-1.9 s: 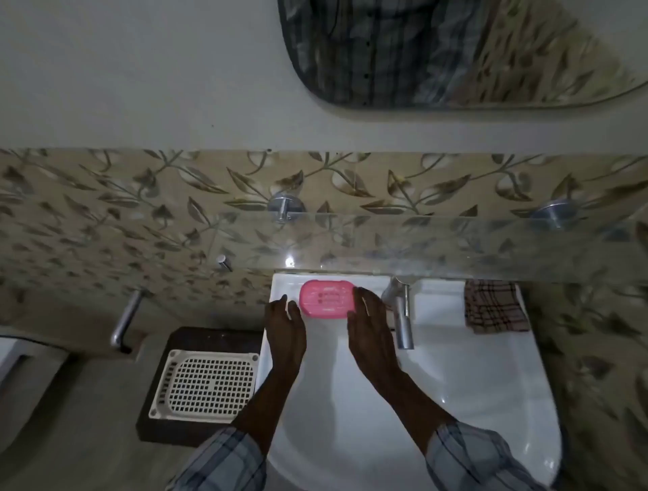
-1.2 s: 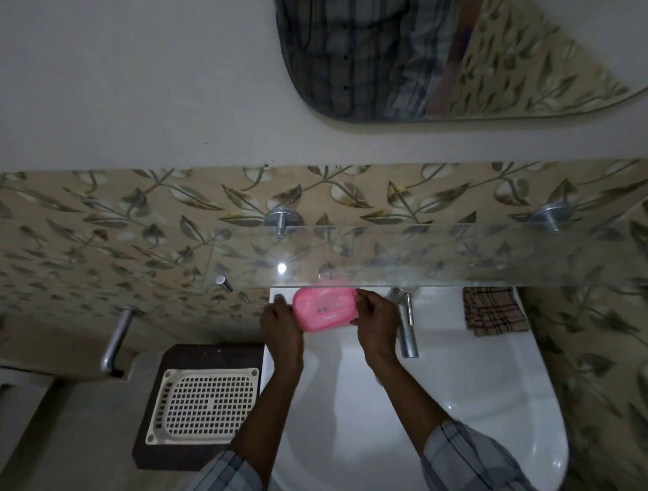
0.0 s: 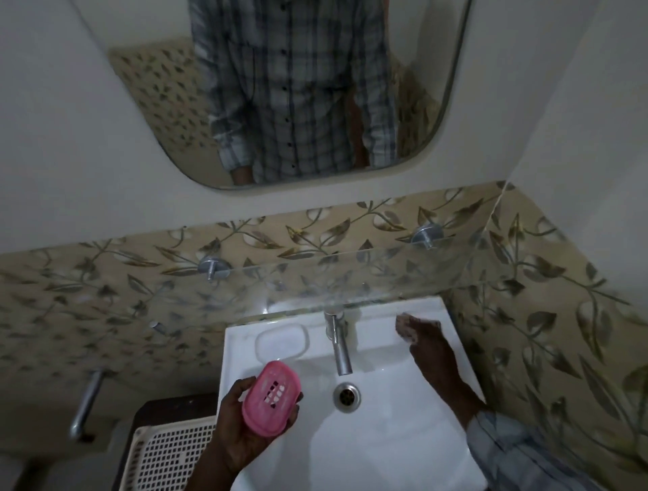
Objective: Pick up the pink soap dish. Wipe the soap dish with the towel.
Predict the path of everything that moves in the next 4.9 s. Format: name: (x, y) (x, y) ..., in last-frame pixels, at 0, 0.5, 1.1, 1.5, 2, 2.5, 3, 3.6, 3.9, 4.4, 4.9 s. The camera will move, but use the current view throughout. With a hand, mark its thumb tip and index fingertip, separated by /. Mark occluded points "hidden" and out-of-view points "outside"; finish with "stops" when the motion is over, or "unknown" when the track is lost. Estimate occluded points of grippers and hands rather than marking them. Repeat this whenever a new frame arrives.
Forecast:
pink plastic soap dish: (271, 398) (306, 405) (293, 401) (304, 383) (303, 371) (295, 387) (295, 400) (303, 397) (303, 382) (303, 389) (296, 386)
checked cloth towel: (413, 327) (369, 388) (320, 397) (315, 414) (304, 400) (300, 400) (293, 404) (318, 364) (305, 403) (325, 414) (334, 413)
left hand: (264, 381)/(291, 388) (297, 381)/(323, 394) (292, 374)/(313, 384) (300, 364)/(321, 378) (301, 360)/(319, 370) (295, 363)/(319, 377) (297, 372)/(318, 383) (303, 367)/(324, 368) (294, 363)/(319, 374) (294, 367)/(316, 370) (283, 365)/(303, 367)
right hand: (418, 347)/(409, 330) (362, 402)/(358, 381) (337, 414)/(313, 398) (326, 417)/(306, 399) (300, 407)/(302, 380) (318, 400)/(296, 382) (310, 400)/(292, 380) (315, 368)/(327, 347) (307, 413)/(300, 372) (319, 386)/(327, 378) (327, 393)/(323, 387)

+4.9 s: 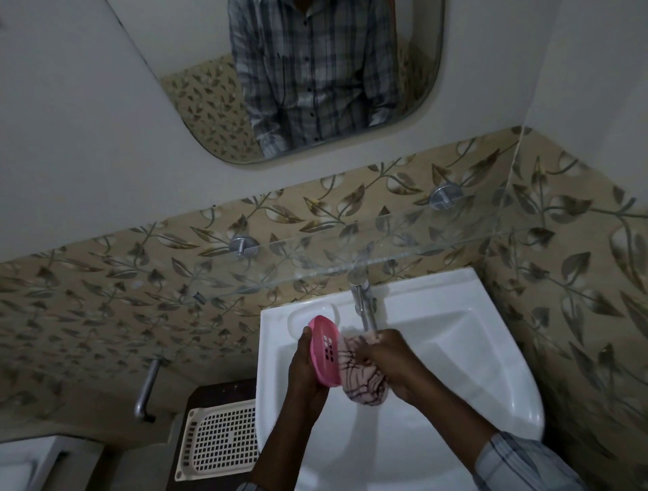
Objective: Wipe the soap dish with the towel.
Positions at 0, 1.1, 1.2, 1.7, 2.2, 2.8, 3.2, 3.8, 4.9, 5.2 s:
pink plastic soap dish: (325, 351) (333, 354) (326, 351) (316, 350) (315, 367) (309, 364) (310, 348) (314, 340) (311, 358) (311, 357)
checked cloth towel: (362, 373) (351, 366) (357, 358) (331, 347) (362, 347) (343, 358) (321, 360) (321, 375) (313, 335) (324, 345)
left hand: (311, 331)/(331, 335) (325, 326)/(342, 334) (317, 325)/(338, 337) (317, 324)/(344, 332) (306, 342)/(335, 355) (307, 335)/(334, 349) (302, 324)/(329, 335) (304, 318)/(333, 334) (299, 331)/(324, 331) (295, 336)/(316, 329)
right hand: (354, 353)/(350, 349) (342, 340)/(343, 338) (356, 343)/(346, 339) (320, 371)/(330, 330) (364, 331)/(360, 325) (337, 370)/(327, 356) (332, 362)/(318, 341) (328, 372)/(307, 356) (319, 337)/(307, 321) (322, 338)/(326, 336)

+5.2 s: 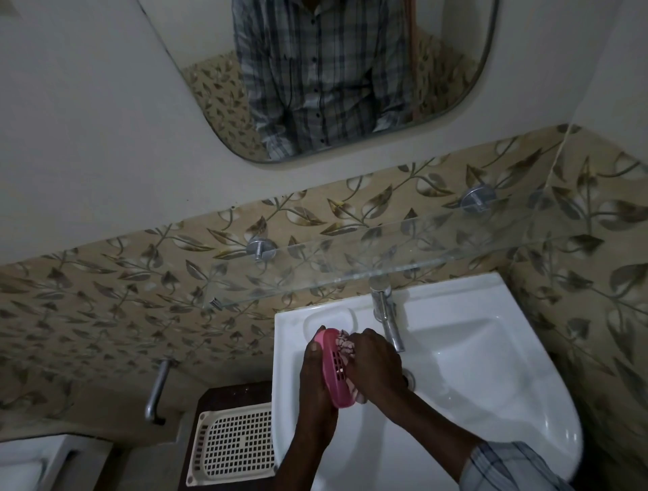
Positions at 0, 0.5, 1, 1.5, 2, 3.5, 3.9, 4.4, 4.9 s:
pink plastic soap dish: (333, 368) (334, 359) (329, 353) (336, 344) (333, 351) (326, 349) (321, 351) (325, 340) (323, 344)
checked cloth towel: (346, 354) (346, 341) (345, 351) (351, 326) (360, 329) (380, 358) (362, 362) (360, 348) (353, 339)
left hand: (316, 345)/(337, 338) (324, 332)/(339, 328) (315, 331)/(323, 322) (324, 321)/(340, 316) (323, 325)/(352, 338) (313, 321)/(337, 329) (305, 325)/(327, 327) (309, 326)/(334, 318) (314, 321)/(340, 319)
right hand: (345, 347)/(348, 345) (344, 333)/(339, 330) (338, 337)/(343, 344) (346, 315)/(345, 312) (372, 332)/(354, 321) (381, 346)/(370, 325) (360, 371)/(344, 347) (363, 372)/(346, 355) (353, 324)/(341, 308)

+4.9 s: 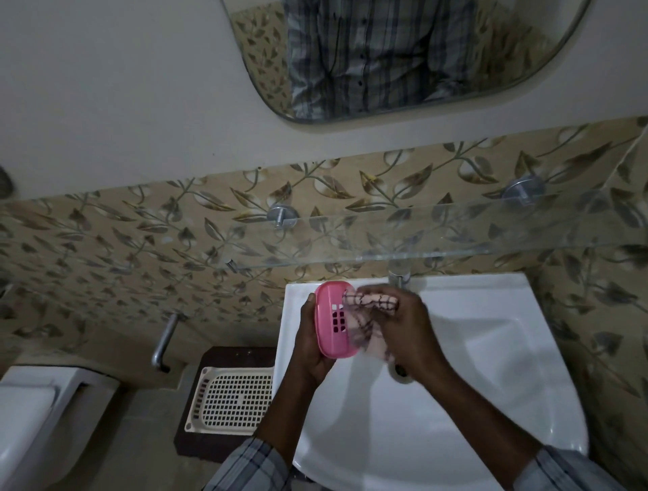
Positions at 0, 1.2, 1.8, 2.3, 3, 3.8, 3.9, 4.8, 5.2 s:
pink plastic soap dish: (335, 320) (337, 315) (324, 304) (338, 302) (339, 321) (321, 315) (317, 315) (328, 313) (340, 310)
checked cloth towel: (368, 320) (367, 372) (393, 334) (331, 339) (360, 296) (339, 352) (347, 354) (357, 354) (373, 344)
left hand: (330, 296)/(354, 298) (328, 293)/(346, 290) (310, 288)/(338, 285) (328, 296)/(351, 309) (326, 296)/(348, 300) (308, 291)/(336, 300) (299, 294)/(328, 301) (305, 296)/(338, 298) (321, 292)/(326, 293)
right hand: (369, 305)/(359, 287) (365, 341)/(356, 348) (385, 307)/(377, 303) (348, 338)/(327, 315) (367, 304)/(356, 292) (357, 362)/(332, 344) (355, 355)/(333, 337) (351, 332)/(351, 321) (358, 334)/(369, 316)

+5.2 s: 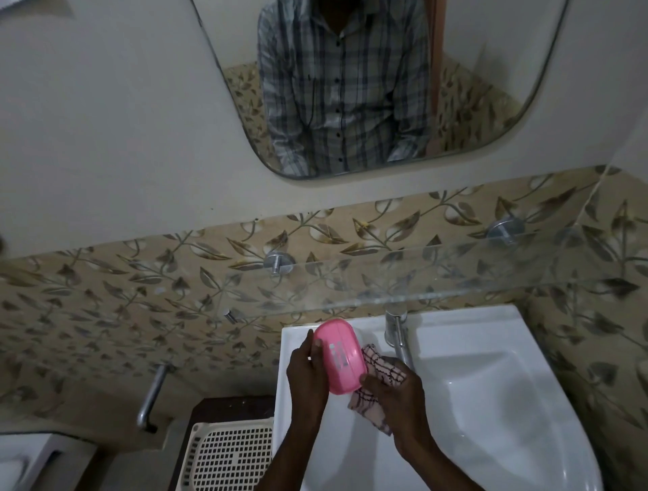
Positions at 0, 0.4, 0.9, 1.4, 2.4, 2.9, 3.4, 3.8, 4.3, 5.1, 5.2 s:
pink plastic soap dish: (340, 355) (326, 365) (330, 375) (326, 362) (322, 345) (316, 377) (329, 374) (332, 372) (333, 360) (332, 370) (321, 367)
checked cloth towel: (377, 390) (375, 369) (351, 349) (342, 383) (346, 368) (352, 371) (359, 366) (357, 369) (341, 393) (368, 375) (345, 374)
left hand: (320, 338)/(325, 338) (314, 343)/(341, 351) (322, 346)/(348, 355) (309, 339)/(337, 347) (315, 340)/(333, 330) (318, 358)/(349, 365) (324, 351)/(353, 358) (325, 351)/(354, 359) (330, 344)/(353, 346) (320, 356)/(346, 352) (319, 354)/(348, 349)
right hand: (361, 380)/(370, 360) (376, 364)/(371, 344) (356, 353)/(347, 354) (351, 374)/(336, 372) (326, 378)/(332, 354) (367, 380)/(339, 379) (359, 373)/(345, 369) (362, 385)/(345, 386) (363, 406)/(337, 384) (349, 359)/(370, 331) (337, 367)/(354, 341)

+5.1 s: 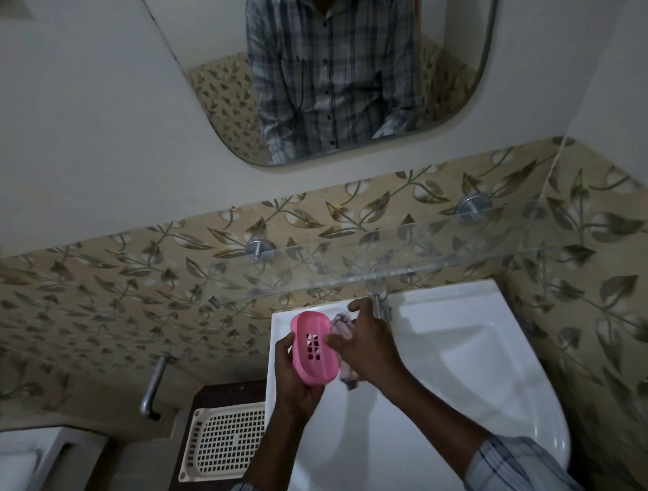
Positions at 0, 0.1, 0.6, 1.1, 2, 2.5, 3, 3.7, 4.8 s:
pink plastic soap dish: (314, 347) (303, 345) (310, 334) (320, 353) (309, 325) (308, 329) (312, 343) (310, 328) (312, 350)
checked cloth towel: (345, 349) (322, 349) (326, 346) (340, 327) (322, 359) (329, 372) (333, 345) (318, 342) (322, 352)
left hand: (301, 334)/(328, 331) (301, 333)/(330, 327) (303, 323)/(338, 321) (319, 326)/(342, 325) (302, 323)/(329, 328) (304, 326)/(327, 328) (291, 324)/(329, 319) (291, 321)/(337, 325) (308, 336)/(334, 337)
right hand: (327, 335)/(347, 308) (314, 342)/(331, 318) (361, 354)/(326, 346) (353, 331)/(337, 333) (310, 340)/(307, 339) (321, 342)/(311, 345) (315, 338)/(317, 321) (308, 361)/(314, 339) (337, 371)/(319, 354)

